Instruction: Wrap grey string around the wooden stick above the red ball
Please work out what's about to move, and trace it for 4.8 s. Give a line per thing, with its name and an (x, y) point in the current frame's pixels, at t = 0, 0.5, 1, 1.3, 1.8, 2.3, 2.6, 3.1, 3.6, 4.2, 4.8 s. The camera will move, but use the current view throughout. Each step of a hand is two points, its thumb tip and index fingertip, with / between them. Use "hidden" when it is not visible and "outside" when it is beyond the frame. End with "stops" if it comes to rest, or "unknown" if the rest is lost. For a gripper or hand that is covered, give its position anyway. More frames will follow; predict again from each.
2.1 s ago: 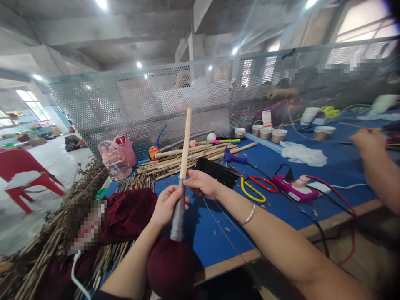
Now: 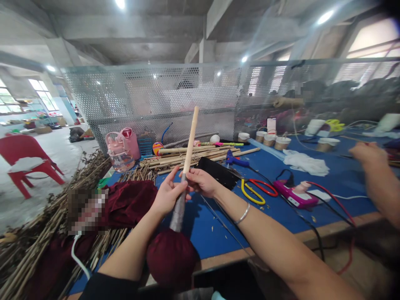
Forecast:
wooden stick with dark red ball: (184, 178) (184, 179) (185, 179) (184, 182) (185, 181) (182, 181) (169, 179) (172, 176) (183, 179) (175, 183) (178, 180)
grey string: (219, 219) (220, 219) (220, 218) (220, 219) (220, 219) (221, 218) (209, 197) (192, 229) (199, 231) (202, 218) (207, 213)
left hand: (188, 183)/(178, 167) (189, 182)/(178, 167) (190, 183)/(178, 168) (191, 186)/(186, 182) (187, 181)/(186, 183) (188, 184)/(188, 178) (171, 171)/(174, 174) (177, 172)/(180, 177) (188, 178)/(189, 187) (180, 178)/(181, 186) (181, 177)/(183, 185)
right hand: (185, 174)/(183, 178) (184, 174)/(185, 179) (184, 174)/(186, 180) (183, 176)/(185, 182) (185, 174)/(188, 179) (183, 175)/(186, 182) (194, 170)/(196, 172) (187, 167)/(183, 169) (185, 176)/(182, 183) (185, 179)/(188, 179) (180, 181)/(179, 182)

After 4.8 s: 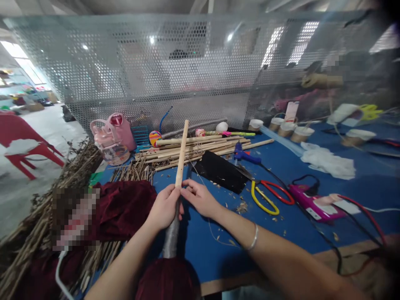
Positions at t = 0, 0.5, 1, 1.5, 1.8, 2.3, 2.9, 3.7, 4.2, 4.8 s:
wooden stick with dark red ball: (177, 188) (177, 186) (178, 188) (181, 188) (180, 188) (183, 190) stops
left hand: (182, 186)/(184, 194) (181, 185)/(184, 194) (188, 194)/(179, 176) (189, 195)/(176, 174) (189, 195)/(177, 172) (193, 195)/(178, 170) (191, 193)/(179, 175) (190, 194)/(176, 175) (189, 196)/(175, 173) (191, 193)/(175, 171)
right hand: (180, 190)/(179, 188) (186, 184)/(184, 169) (181, 188)/(185, 191) (187, 188)/(188, 192) (185, 191)/(177, 189) (185, 187)/(184, 190) (187, 182)/(189, 189) (186, 186)/(181, 190) stops

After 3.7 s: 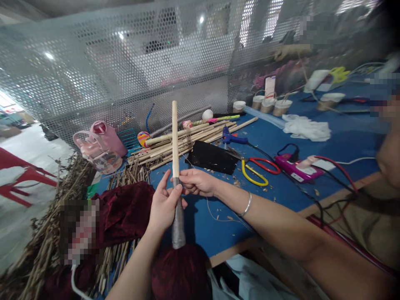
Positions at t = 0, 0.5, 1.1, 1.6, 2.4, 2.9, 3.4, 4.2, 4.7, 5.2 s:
left hand: (183, 185)/(169, 170) (183, 187)/(167, 168) (184, 184)/(167, 167) (184, 180)/(168, 164) (182, 185)/(169, 170) (184, 186)/(172, 172) (182, 187)/(174, 184) (183, 187)/(170, 175) (177, 184)/(173, 178) (180, 185)/(168, 173)

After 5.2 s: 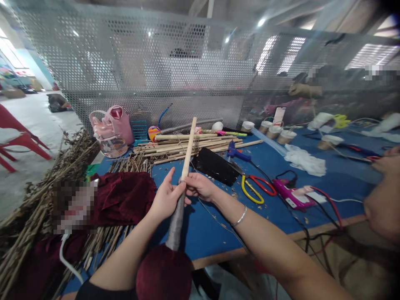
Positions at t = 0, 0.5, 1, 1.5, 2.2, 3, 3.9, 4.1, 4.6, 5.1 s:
wooden stick with dark red ball: (183, 183) (182, 183) (179, 181) (179, 181) (182, 181) (182, 180) (191, 171) (190, 174) (188, 182) (187, 183)
grey string: (212, 216) (214, 215) (214, 216) (215, 216) (216, 217) (215, 216) (222, 215) (222, 213) (222, 219) (219, 218)
left hand: (186, 182)/(174, 169) (185, 181)/(172, 169) (186, 183)/(177, 177) (187, 183)/(176, 180) (189, 184)/(179, 180) (189, 184)/(178, 180) (188, 164)/(191, 168) (193, 171)/(195, 177) (194, 183)/(190, 178) (194, 186)/(190, 173)
right hand: (184, 179)/(184, 186) (183, 179)/(183, 184) (182, 179)/(180, 181) (184, 180)/(186, 180) (186, 179)/(189, 181) (186, 178)/(187, 178) (192, 169)/(191, 171) (192, 168)/(191, 171) (190, 180)/(188, 181) (186, 181)/(188, 184)

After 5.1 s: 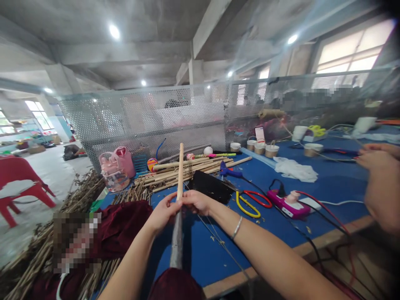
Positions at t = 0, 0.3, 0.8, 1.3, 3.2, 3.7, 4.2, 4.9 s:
wooden stick with dark red ball: (179, 202) (177, 201) (178, 204) (177, 204) (171, 205) (136, 198) (124, 201) (122, 220)
grey string: (212, 234) (212, 235) (212, 234) (212, 237) (209, 236) hidden hidden (201, 228)
left hand: (184, 202)/(183, 193) (181, 201)/(174, 191) (182, 206)/(175, 193) (180, 205)/(171, 191) (172, 200)/(175, 202) (142, 195)/(144, 200) (133, 204)/(138, 208) (130, 223)/(137, 226)

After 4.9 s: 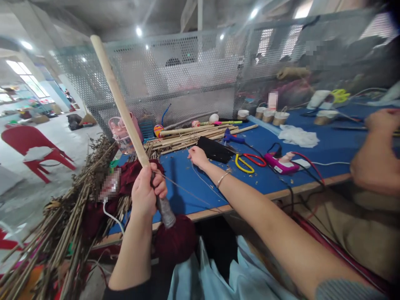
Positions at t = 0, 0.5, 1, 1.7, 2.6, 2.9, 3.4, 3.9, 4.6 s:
wooden stick with dark red ball: (145, 163) (151, 168) (156, 167) (158, 168) (172, 170) (142, 165) (143, 161) (149, 145) (154, 145)
grey string: (203, 180) (203, 191) (202, 208) (199, 210) (200, 202) (173, 174) (173, 163) (166, 160) (169, 161)
small ball of grey string: hidden hidden (209, 164) (233, 173) (183, 156) (194, 172) (197, 151) (180, 125) (178, 130)
left hand: (151, 165)/(156, 169) (158, 171)/(162, 174) (160, 170)/(166, 173) (162, 171)/(166, 179) (173, 171)/(179, 180) (146, 168)/(150, 177) (145, 164)/(150, 174) (154, 147)/(157, 157) (157, 147)/(161, 158)

